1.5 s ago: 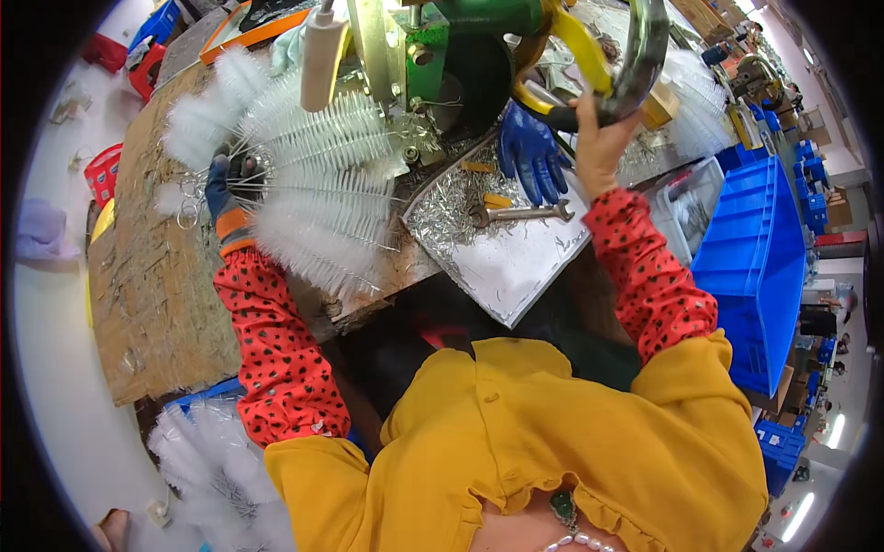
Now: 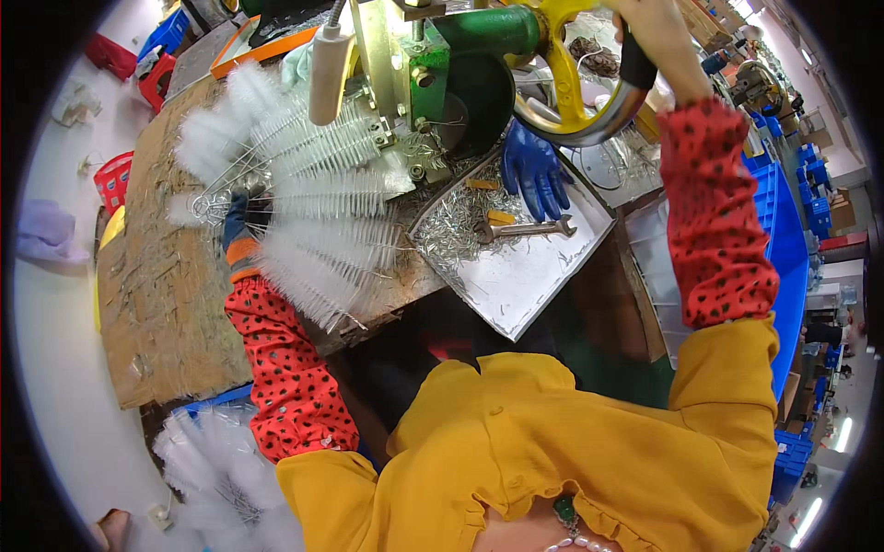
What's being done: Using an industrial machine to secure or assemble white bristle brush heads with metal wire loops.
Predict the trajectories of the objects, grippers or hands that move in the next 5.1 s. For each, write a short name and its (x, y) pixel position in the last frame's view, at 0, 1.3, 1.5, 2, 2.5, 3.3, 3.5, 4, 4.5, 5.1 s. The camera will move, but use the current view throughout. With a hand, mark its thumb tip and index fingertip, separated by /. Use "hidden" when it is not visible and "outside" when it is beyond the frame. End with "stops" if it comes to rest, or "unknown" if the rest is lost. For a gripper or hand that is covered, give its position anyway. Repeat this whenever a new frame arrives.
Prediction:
large bunch of white bristle brushes: (325, 207) (306, 243) (326, 220) (333, 209) (330, 217) (330, 198) (337, 189) (328, 190) (334, 178) (322, 156)
left hand: (236, 196)/(251, 189) (217, 191)/(238, 193) (238, 195)/(256, 190) (239, 186)/(252, 180) (243, 195)/(255, 179) (249, 193)/(242, 181) (249, 186)/(251, 176) (246, 181)/(252, 170) (246, 174)/(253, 163) (233, 172)/(235, 162)
right hand: outside (588, 87)/(613, 79) (580, 106)/(608, 97) outside (599, 83)/(621, 78) outside (587, 86)/(613, 76) outside (589, 111)/(616, 104) outside

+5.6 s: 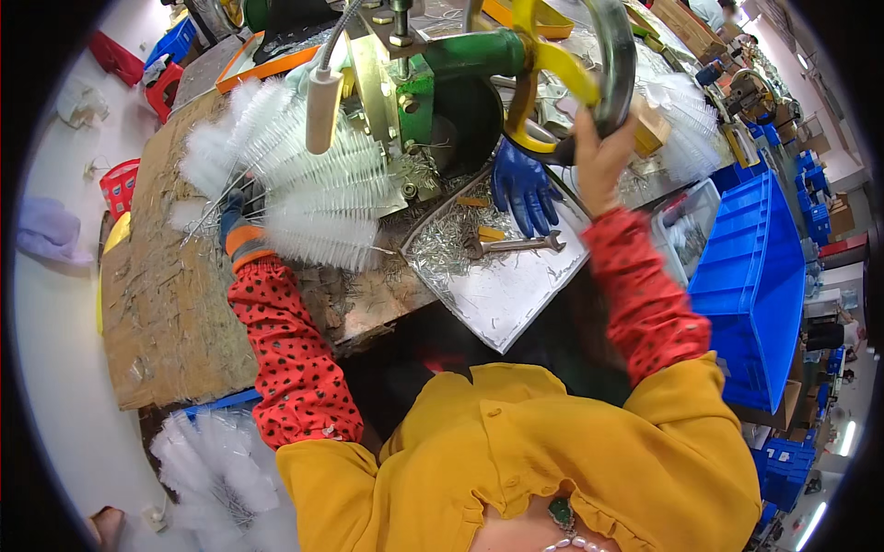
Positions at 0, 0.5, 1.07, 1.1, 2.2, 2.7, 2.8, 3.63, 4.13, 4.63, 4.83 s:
yellow-spoked metal handwheel: (566, 69) (556, 63) (550, 62) (558, 60) (568, 66) (554, 62) (554, 63) (563, 69) (554, 70) (599, 89) (543, 76)
large bunch of white bristle brushes: (318, 179) (306, 168) (306, 177) (306, 173) (341, 167) (336, 177) (336, 177) (316, 170) (307, 169) (375, 153) (302, 179)
left hand: (236, 186)/(240, 175) (234, 187)/(238, 177) (235, 194)/(240, 184) (237, 191)/(242, 181) (278, 175)/(279, 181) (279, 174)/(281, 181) (278, 176)/(281, 182) (271, 202)/(261, 192) (258, 215)/(249, 209) (326, 172)/(317, 166) (244, 190)/(233, 189)
right hand: (579, 92)/(602, 89) (590, 31)/(604, 26) (580, 56)/(598, 46) (582, 85)/(606, 75) (580, 14)/(594, 15) (583, 85)/(603, 80) (581, 48)/(595, 45) (593, 50)/(605, 49) outside (606, 132)/(630, 126) (544, 147)/(597, 111)

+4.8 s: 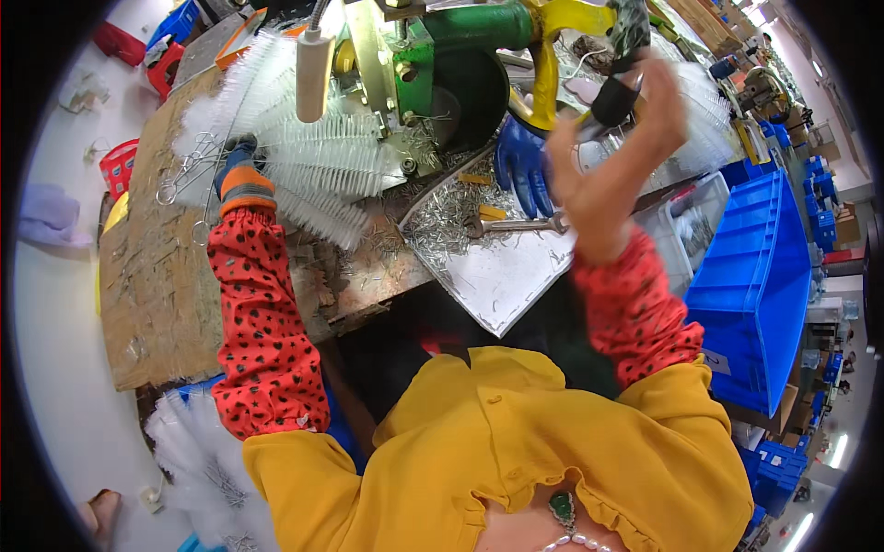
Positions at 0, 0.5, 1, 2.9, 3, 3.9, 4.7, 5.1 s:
yellow-spoked metal handwheel: (572, 44) (572, 44) (572, 44) (585, 47) (602, 48) (546, 25) (556, 30) (556, 30)
large bunch of white bristle brushes: (315, 145) (328, 136) (333, 149) (311, 111) (325, 99) (331, 149) (374, 140) (336, 156)
left hand: (254, 156)/(244, 154) (320, 184)/(311, 172) (305, 157)/(297, 153) (299, 124)/(311, 135) (317, 118)/(330, 133) (270, 156)/(282, 157) (331, 178)/(334, 162) (287, 181)/(284, 169)
right hand: (565, 106)/(628, 63) (364, 211)/(351, 154) (584, 84)/(659, 49) outside outside (600, 56)/(650, 31) (288, 179)/(302, 165) (248, 183)/(267, 168)

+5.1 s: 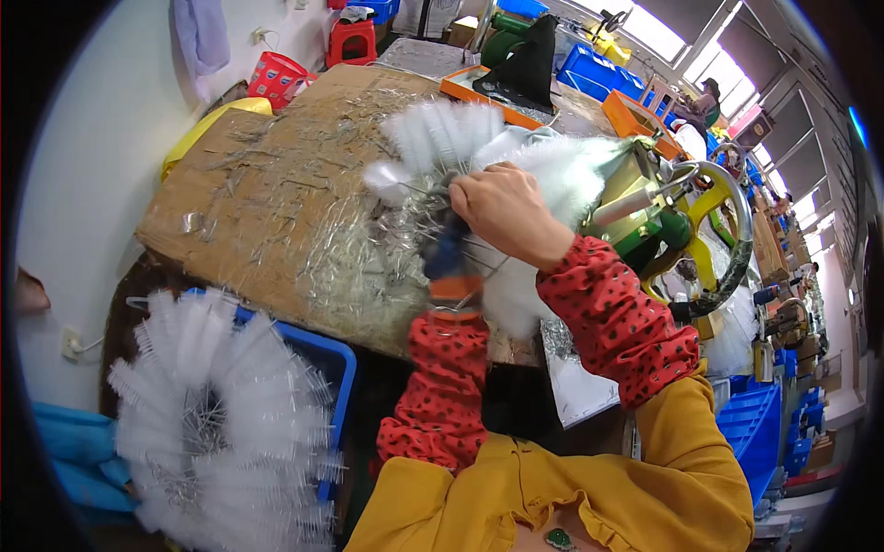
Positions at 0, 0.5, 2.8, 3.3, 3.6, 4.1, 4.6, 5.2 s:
large bunch of white bristle brushes: (525, 235) (443, 300) (498, 269) (232, 280) (134, 392) (171, 361) (168, 354) (168, 354)
single white bristle brush: (388, 179) (388, 179) (388, 179) (388, 179) (388, 179) (388, 179) (452, 167) hidden
left hand: (456, 220)/(454, 207) (372, 230)/(400, 219) (486, 138)/(487, 143) (139, 87)/(134, 53) (116, 324)/(110, 292) (204, 413)/(190, 378) (374, 214)/(365, 208) (446, 175)/(443, 180)
right hand: (462, 201)/(478, 202) (418, 248)/(412, 217) (503, 190)/(486, 181) (472, 204)/(457, 192) (449, 234)/(440, 221) (450, 233)/(456, 235) (464, 215)/(465, 215) (454, 180)/(453, 184)

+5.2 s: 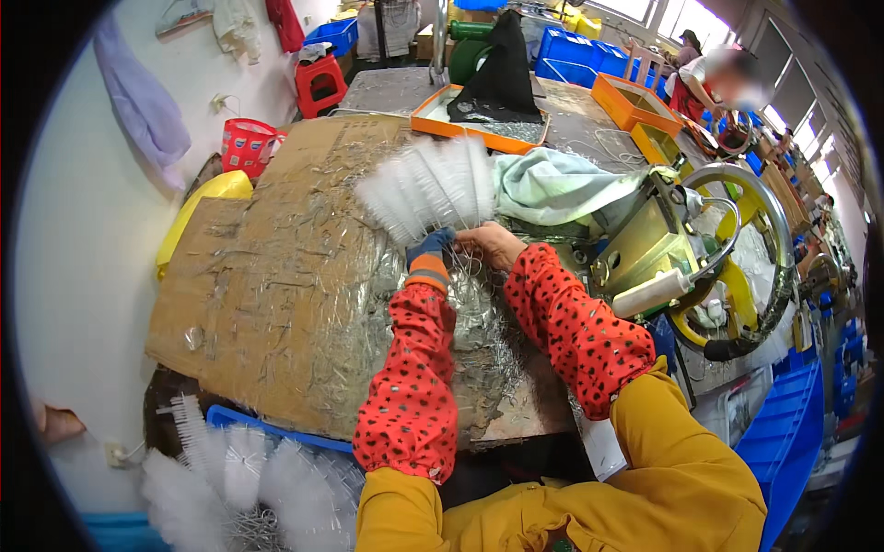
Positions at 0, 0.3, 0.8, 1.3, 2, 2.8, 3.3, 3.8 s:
smaller bunch of white bristle brushes: (431, 189) (416, 190) (442, 245) (432, 218) (384, 352) (367, 284) (507, 400) (462, 432)
left hand: (448, 225)/(446, 230) (434, 247)/(447, 246) (402, 329)/(413, 321) (358, 332)/(354, 324) (406, 452)/(405, 464) (377, 420)/(349, 397) (488, 435)/(498, 406) (439, 395)/(436, 372)
right hand: (458, 234)/(458, 237) (448, 249)/(443, 250) (439, 315)/(436, 315) (429, 320)/(426, 311) (426, 403)/(425, 398) (386, 369)/(379, 337) (481, 479)/(471, 486) (560, 491)/(594, 420)

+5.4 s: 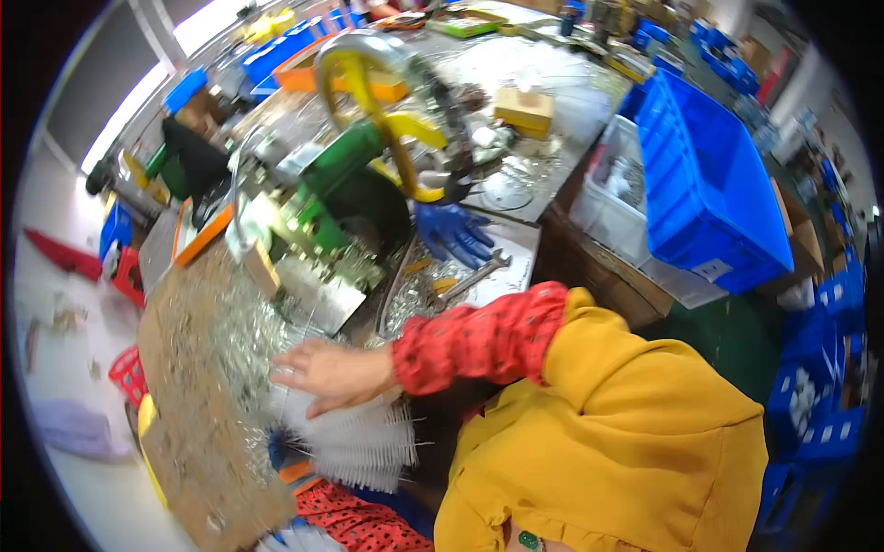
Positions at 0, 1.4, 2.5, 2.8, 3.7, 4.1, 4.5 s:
yellow-spoked metal handwheel: (394, 117) (439, 113) (436, 112) (444, 114) (443, 116) (457, 111) (452, 114)
smaller bunch of white bristle brushes: (345, 421) (332, 358) (329, 348) (330, 339) (321, 346) stops
left hand: (269, 422)/(274, 409) (259, 342)/(266, 333) (256, 347)/(260, 336) (246, 337)/(259, 321) (247, 347)/(252, 336) (247, 340)/(252, 331) (245, 336)/(248, 326)
right hand: (317, 409)/(277, 366) (409, 53)/(420, 48) (381, 44)/(379, 43) (456, 126)/(476, 107) (465, 127)/(478, 111) (385, 38)/(397, 33) (468, 129)/(485, 114)

